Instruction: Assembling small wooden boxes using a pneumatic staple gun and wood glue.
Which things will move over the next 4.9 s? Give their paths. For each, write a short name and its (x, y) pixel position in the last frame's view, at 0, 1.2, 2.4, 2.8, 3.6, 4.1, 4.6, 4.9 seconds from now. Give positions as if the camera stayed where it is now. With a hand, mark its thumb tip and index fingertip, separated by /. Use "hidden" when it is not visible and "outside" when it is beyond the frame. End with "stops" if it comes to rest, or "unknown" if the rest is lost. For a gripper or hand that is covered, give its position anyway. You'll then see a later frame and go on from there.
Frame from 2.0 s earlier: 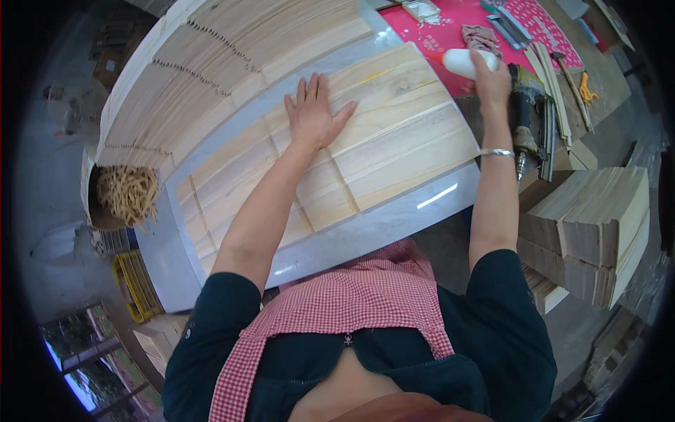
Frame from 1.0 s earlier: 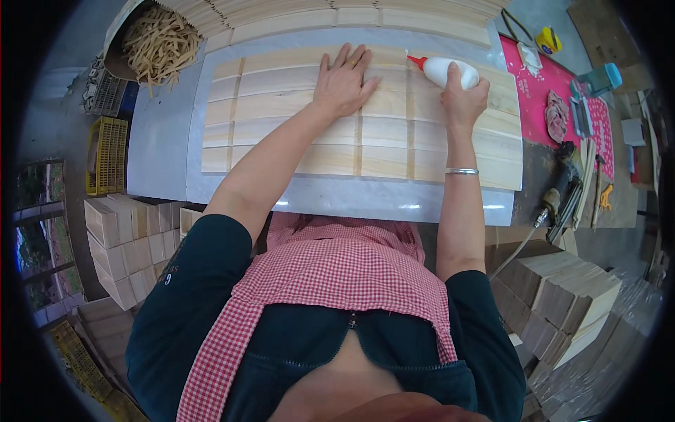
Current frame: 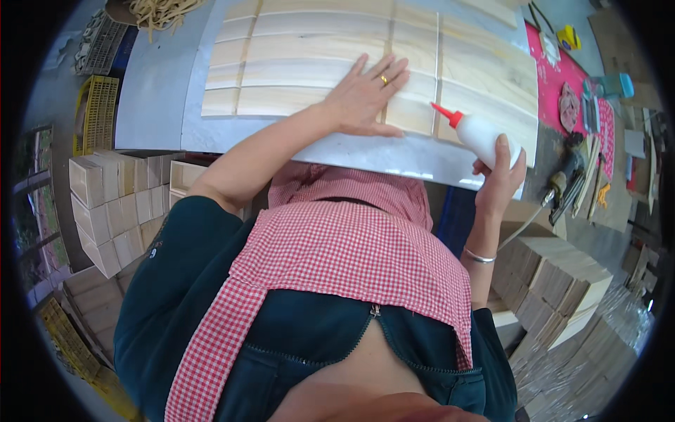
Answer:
white glue bottle with red nozzle: (484, 137) (436, 140) outside (293, 40) (285, 108) (561, 90) (558, 86) (558, 86)
grooved wooden strip that folds into a box frame: (390, 114) (390, 114) (390, 114) (390, 114) (390, 114) (390, 114) (390, 114) (375, 112)
set of side-by-side grooved wooden strips: (380, 53) (380, 53) (380, 53) (380, 53) (380, 53) (380, 53) (380, 53) (398, 44)
left hand: (399, 131)/(407, 70) (353, 116)/(358, 67) (253, 29)/(253, 14) (250, 40)/(248, 22) (237, 66)/(239, 45) (245, 96)/(243, 63) (276, 124)/(282, 93) (284, 100)/(288, 71)
right hand: (499, 132)/(499, 138) (447, 135)/(459, 140) outside (293, 32)/(316, 34) (297, 103)/(317, 92) (557, 90)/(569, 102) (482, 149)/(496, 110) (476, 137)/(486, 106)

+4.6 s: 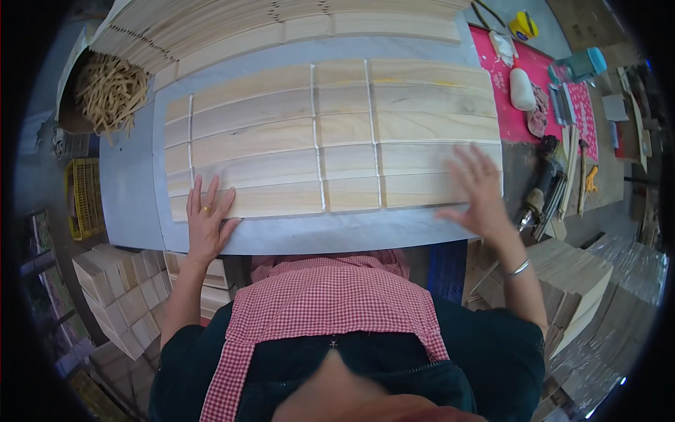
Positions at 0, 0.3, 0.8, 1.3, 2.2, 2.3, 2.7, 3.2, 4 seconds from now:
grooved wooden strip that folds into a box frame: (343, 194) (341, 165) (340, 182) (350, 120) (347, 181) (347, 180) (349, 179) (345, 187) (334, 186)
set of side-by-side grooved wooden strips: (335, 121) (339, 96) (330, 114) stops
left hand: (239, 218)/(235, 189) (239, 194)/(234, 166) (229, 209)/(225, 181) (220, 217)/(225, 198) (287, 234)/(284, 209) (290, 236)/(287, 212) (288, 229)/(285, 212) (280, 228)/(280, 204) (269, 215)/(266, 184)
right hand: (442, 197)/(451, 152) (435, 184)/(440, 149) (447, 189)/(447, 164) (459, 153)/(464, 134) (345, 223)/(353, 212) (345, 222)/(353, 212) (341, 217)/(349, 208) (344, 216)/(350, 199) (271, 227)/(253, 196)

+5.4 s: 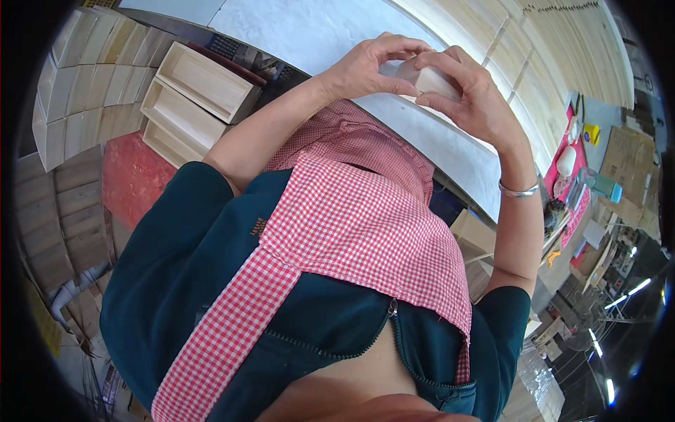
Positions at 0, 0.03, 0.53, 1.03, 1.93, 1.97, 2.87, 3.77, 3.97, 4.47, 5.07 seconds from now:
grooved wooden strip that folds into a box frame: (443, 90) (443, 90) (448, 92) (467, 105) (447, 92) (447, 92) (472, 114) (470, 128) (471, 127) (471, 128) (471, 135)
left hand: (415, 97)/(429, 53) (415, 97)/(429, 53) (418, 97)/(432, 58) (418, 99)/(433, 58) (417, 99)/(433, 59) (417, 99)/(433, 59) (408, 111)/(432, 75) (395, 128)/(414, 119) (396, 126)/(418, 113) (394, 127)/(422, 108) (420, 120)/(439, 85)
right hand: (421, 101)/(416, 66) (421, 101)/(416, 67) (425, 108)/(432, 62) (525, 163)/(542, 153) (425, 104)/(420, 66) (425, 104)/(420, 66) (424, 89)/(440, 71) (401, 123)/(416, 129) (402, 122)/(416, 129) (403, 122)/(417, 130) (417, 122)/(446, 93)

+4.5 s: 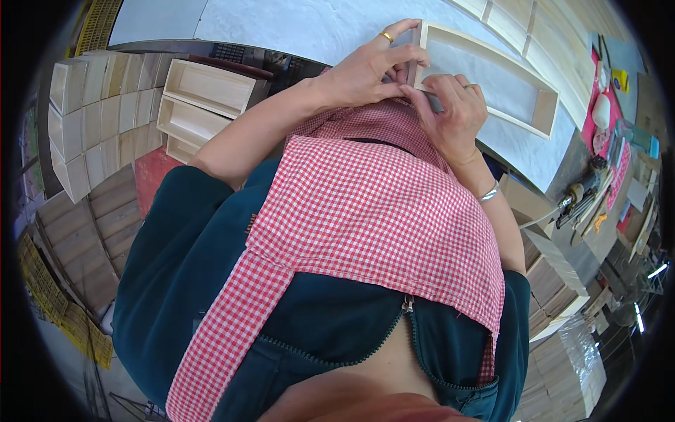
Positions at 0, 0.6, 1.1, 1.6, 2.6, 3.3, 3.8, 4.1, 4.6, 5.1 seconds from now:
pneumatic staple gun: (584, 188) (584, 188) (584, 188) (584, 188) (584, 188) (593, 175) (606, 185) (592, 215) (535, 173) (532, 168)
grooved wooden strip that folds into a box frame: (486, 79) (483, 84) (446, 69) (451, 76) (511, 83) (519, 76) (515, 76) (536, 63) (550, 49) (547, 48)
left hand: (403, 92)/(426, 66) (425, 79)/(438, 37) (439, 71)/(432, 35) (443, 74)/(434, 45) (461, 88)/(488, 35) (480, 78)/(488, 19) (474, 66)/(483, 12) (485, 65)/(501, 10) (495, 71)/outside unknown
right hand: (409, 85)/(426, 90) (417, 79)/(441, 41) (420, 84)/(431, 32) (425, 88)/(440, 39) (473, 78)/(499, 86) (577, 167)/(587, 179) (608, 178)/(609, 182) (579, 210)/(578, 210) (492, 182)/(501, 172) (488, 180)/(501, 168)

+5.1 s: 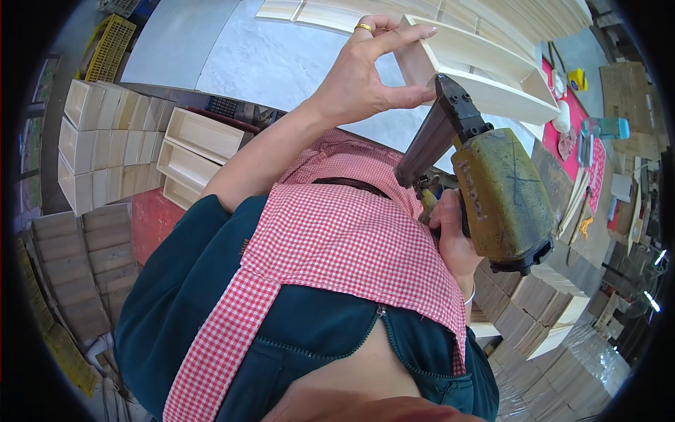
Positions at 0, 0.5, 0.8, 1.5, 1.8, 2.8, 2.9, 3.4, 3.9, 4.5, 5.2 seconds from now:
white glue bottle with red nozzle: (562, 116) (562, 116) (562, 116) (562, 116) (562, 116) (562, 116) (562, 116) (562, 116) (569, 121) (602, 135) (493, 106)
pneumatic staple gun: (482, 175) (482, 174) (483, 174) (465, 166) (465, 165) (548, 192) (546, 191) (544, 194) (544, 197) (543, 203) (543, 203)
grooved wooden strip that folds into a box frame: (476, 67) (475, 68) (471, 64) (477, 62) (475, 62) (415, 106) (414, 103) (416, 101) (420, 110) (422, 111) (411, 112)
right hand: (441, 193)/(451, 180) (438, 189)/(451, 172) (439, 192)/(454, 175) (419, 203)/(429, 174) (420, 199)/(431, 174) (541, 208)/(555, 205) (540, 206)/(555, 204) (553, 196)/(559, 204) (561, 120)/(571, 136) (614, 144)/(606, 146) (517, 118)/(525, 101)

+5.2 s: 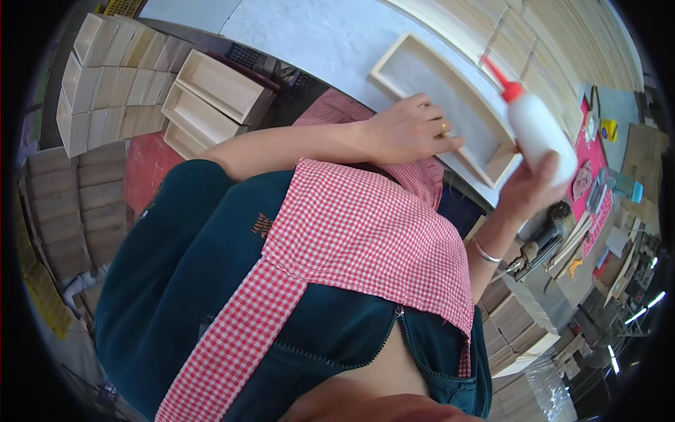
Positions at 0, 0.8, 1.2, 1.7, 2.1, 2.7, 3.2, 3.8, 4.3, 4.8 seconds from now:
white glue bottle with red nozzle: (538, 132) (453, 82) (466, 65) (492, 81) (524, 127) (547, 183) (545, 203) (530, 206) (452, 99) (488, 149)
right hand: (554, 150)/(562, 135) (448, 92)/(488, 71) (460, 70)/(500, 58) (485, 80)/(523, 80) (522, 125)/(548, 131) (546, 182)/(562, 192) (544, 200)/(559, 209) (528, 204)/(545, 203) (454, 101)/(487, 93) (490, 148)/(517, 146)

